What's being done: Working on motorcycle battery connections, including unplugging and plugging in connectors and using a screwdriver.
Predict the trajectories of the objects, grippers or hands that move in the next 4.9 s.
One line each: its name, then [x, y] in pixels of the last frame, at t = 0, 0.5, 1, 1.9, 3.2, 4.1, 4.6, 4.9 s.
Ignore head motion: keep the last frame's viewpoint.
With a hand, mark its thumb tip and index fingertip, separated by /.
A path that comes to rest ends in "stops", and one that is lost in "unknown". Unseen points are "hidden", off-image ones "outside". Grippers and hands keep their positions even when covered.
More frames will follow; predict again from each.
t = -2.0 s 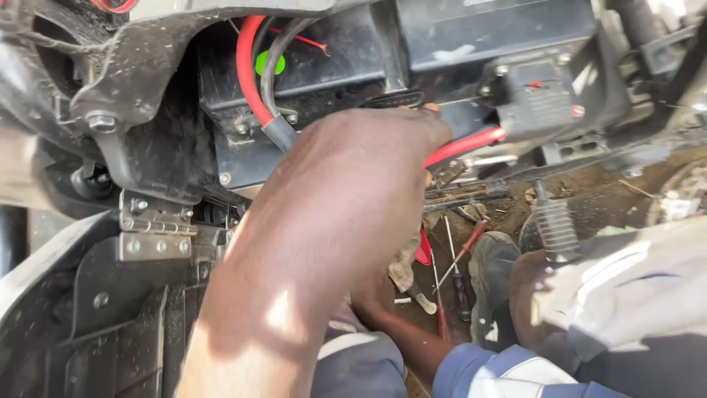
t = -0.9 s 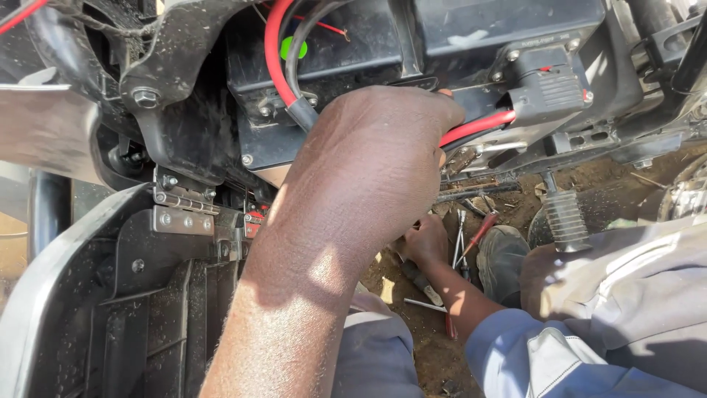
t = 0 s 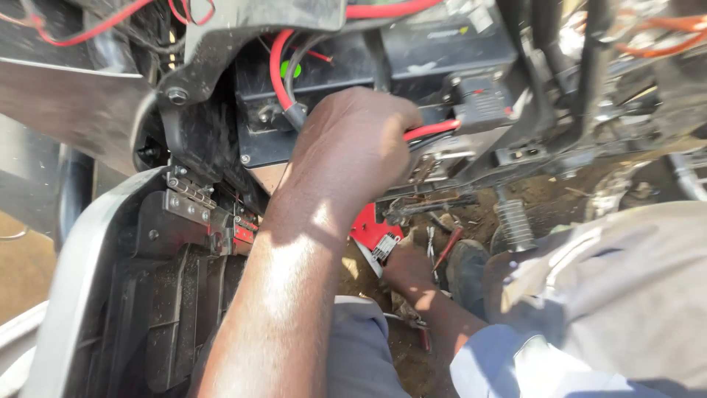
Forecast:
grey battery plug with red and black cable: [483, 107] [482, 109] [467, 100] [473, 97] [477, 107] [485, 212] [480, 210] [497, 197]
red ribbed rubber seal: hidden hidden [620, 216] [620, 216] [620, 216] [358, 283] [347, 248] [343, 237]
left hand: [378, 157]/[403, 151] [401, 150]/[424, 128] [505, 121]/[447, 117] [513, 95]/[446, 118] [514, 103]/[454, 132] [540, 262]/[462, 185] [525, 245]/[454, 171] [328, 163]/[291, 150]
right hand: [397, 266]/[401, 264] [476, 221]/[459, 237] outside outside outside [607, 29]/outside [482, 195]/[449, 180] [510, 177]/[481, 166]

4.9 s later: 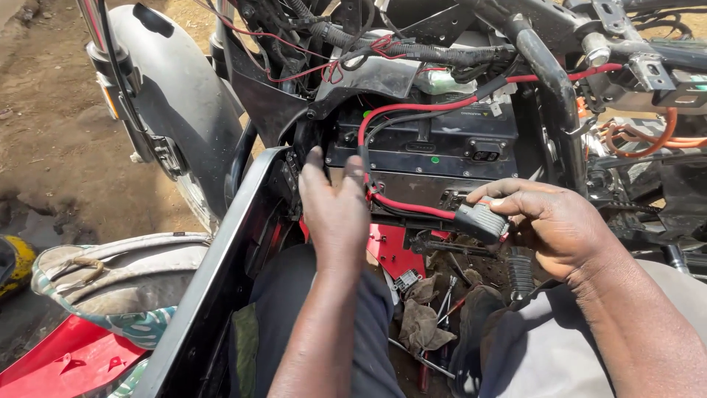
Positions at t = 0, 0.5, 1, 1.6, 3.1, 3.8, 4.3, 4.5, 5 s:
grey battery plug with red and black cable: [482, 221] [477, 238] [487, 245] [615, 141] [478, 293] [459, 287] [471, 274] [477, 268] hidden
red ribbed rubber seal: [371, 195] [383, 191] [398, 186] [500, 213] [444, 235] [432, 222] [422, 213] [432, 217] [458, 228]
left hand: [375, 157]/[357, 151] [373, 171]/[368, 151] [390, 195]/[390, 154] [451, 216]/[472, 190] [434, 168]/[440, 196] [430, 158]/[438, 193] [414, 152]/[433, 193] [462, 172]/[480, 198] [488, 211]/[482, 222]
right hand: [492, 208]/[475, 198] [493, 223]/[466, 212] [496, 237]/[462, 230] [625, 145]/[615, 108] [441, 221]/[436, 218] [432, 229]/[431, 220] [434, 214]/[427, 206] [480, 192]/[474, 182] [481, 200]/[437, 188]

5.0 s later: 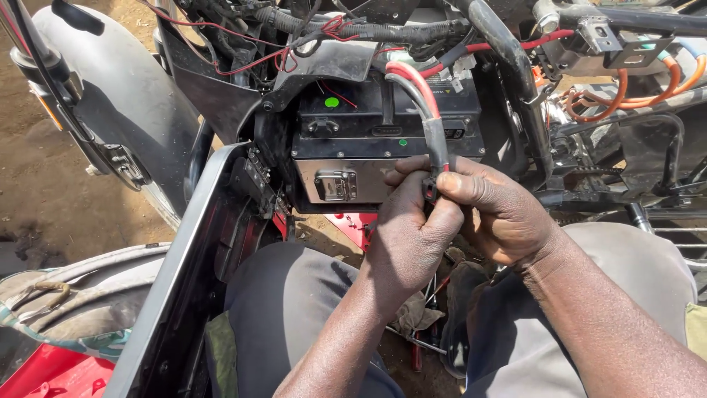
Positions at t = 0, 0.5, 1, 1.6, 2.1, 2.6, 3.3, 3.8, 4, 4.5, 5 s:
grey battery plug with red and black cable: hidden hidden hidden [447, 309] hidden hidden hidden [394, 296] [393, 301] [394, 304] [359, 285]
red ribbed rubber seal: [411, 208] [432, 217] [425, 209] [452, 181] [444, 173] [419, 177] [418, 175] [407, 167] [415, 182] [404, 186] [369, 169]
left hand: [450, 189]/[447, 201] [448, 227]/[428, 256] [453, 233]/[448, 238] [442, 211]/[475, 239] [453, 232]/[461, 250] [436, 215]/[432, 245] [429, 222]/[397, 161] [420, 214]/[395, 166] [427, 224]/[402, 182] [425, 220]/[397, 183] [386, 206]/[362, 177]
right hand: [442, 178]/[401, 170] [425, 205]/[402, 203] [426, 180]/[415, 201] [454, 139]/[439, 178] [454, 159]/[425, 172] [440, 173]/[411, 172] [430, 187]/[428, 166] [417, 186]/[423, 161] [423, 192]/[433, 167] [419, 201]/[426, 183] [412, 248]/[402, 253]

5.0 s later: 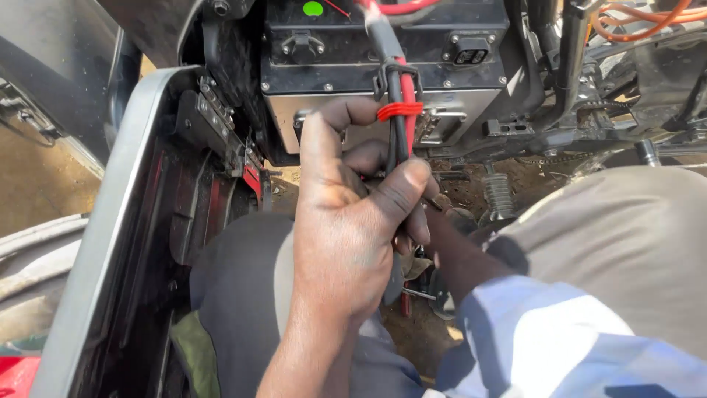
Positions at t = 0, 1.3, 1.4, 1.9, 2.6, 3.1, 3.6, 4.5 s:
grey battery plug with red and black cable: [393, 282] hidden hidden [371, 213] [381, 247] [388, 268] [415, 278] [474, 239]
red ribbed rubber seal: [400, 111] [366, 108] [368, 112] [370, 93] [399, 143] [415, 134] [417, 137] [601, 187]
red-handled flat screwdriver: hidden [434, 210] [434, 212] [462, 201] outside outside outside hidden
left hand: [426, 167]/[387, 124] [385, 142]/[337, 112] [389, 145]/[338, 113] [387, 140]/[347, 101] [416, 190]/[375, 142] [431, 182]/[393, 141] [454, 181]/[405, 131] [459, 17]/[458, 81]
right hand: [406, 202]/[395, 208] [426, 224]/[430, 227] [423, 226]/[437, 228] [405, 235]/[407, 234] [649, 86]/[608, 96] outside/[663, 89] [671, 29]/[634, 86] unknown

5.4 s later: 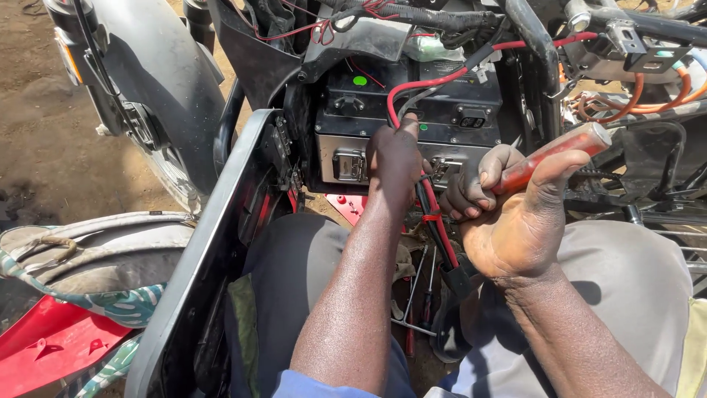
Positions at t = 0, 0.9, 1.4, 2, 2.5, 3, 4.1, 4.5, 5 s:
grey battery plug with red and black cable: [458, 283] [466, 306] [474, 264] [435, 260] [378, 121] [422, 154] [391, 149] [400, 150] [378, 146]
red ribbed rubber seal: [432, 217] [459, 284] [461, 248] [450, 223] [413, 85] [444, 114] [402, 102] [407, 105] [386, 102]
red-handled flat screwdriver: [508, 180] [547, 270] [530, 209] [515, 155] [528, 98] [495, 109] [582, 88] [574, 87] [534, 100]
left hand: [412, 115]/[420, 140] [413, 118]/[422, 146] [416, 99]/[421, 114] [421, 78]/[453, 110] [397, 144]/[400, 96] [435, 175]/[438, 124] [428, 154]/[399, 100] [432, 157]/[403, 101] [410, 158]/[387, 102]
right hand: [581, 161]/[488, 191] [649, 287]/[534, 286] unknown

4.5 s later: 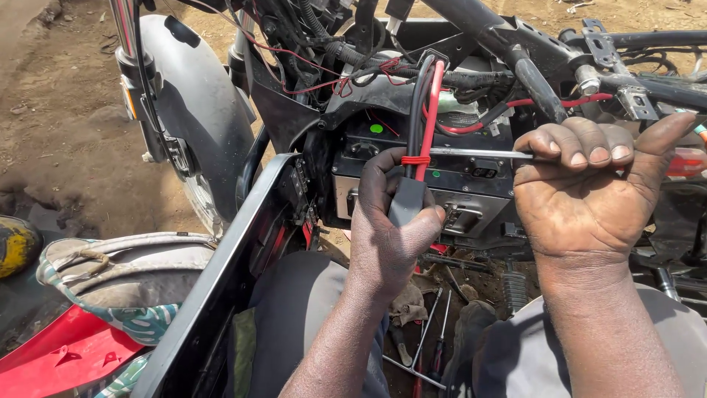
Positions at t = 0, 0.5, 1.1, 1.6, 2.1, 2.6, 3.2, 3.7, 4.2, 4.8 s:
grey battery plug with red and black cable: [407, 201] [385, 196] [380, 194] [404, 198] [406, 201] [402, 203] [417, 203] [435, 214] [425, 220] [395, 198]
red ribbed rubber seal: [415, 160] [394, 157] [390, 157] [415, 162] [407, 172] [401, 183] [423, 187] [443, 204] [423, 203] [404, 176]
red-handled flat screwdriver: [574, 157] [538, 163] [531, 162] [549, 166] [496, 187] [491, 195] [579, 194] [500, 189] [480, 203] [538, 185]
left hand: [437, 210]/[412, 155] [414, 212]/[397, 156] [405, 209]/[379, 153] [422, 219]/[410, 153] [421, 213]/[408, 164] [418, 213]/[401, 175] [446, 209]/[434, 194] [422, 225]/[428, 213] [438, 223]/[421, 199] [423, 199]/[397, 176]
right hand: [686, 122]/[618, 173] [627, 123]/[581, 170] [611, 131]/[592, 175] [625, 159]/[631, 205] [570, 167]/[567, 224] [573, 196]/[576, 223] [541, 167]/[535, 158] [451, 182]/[460, 191] [433, 197]/[436, 206] [486, 169]/[472, 180]

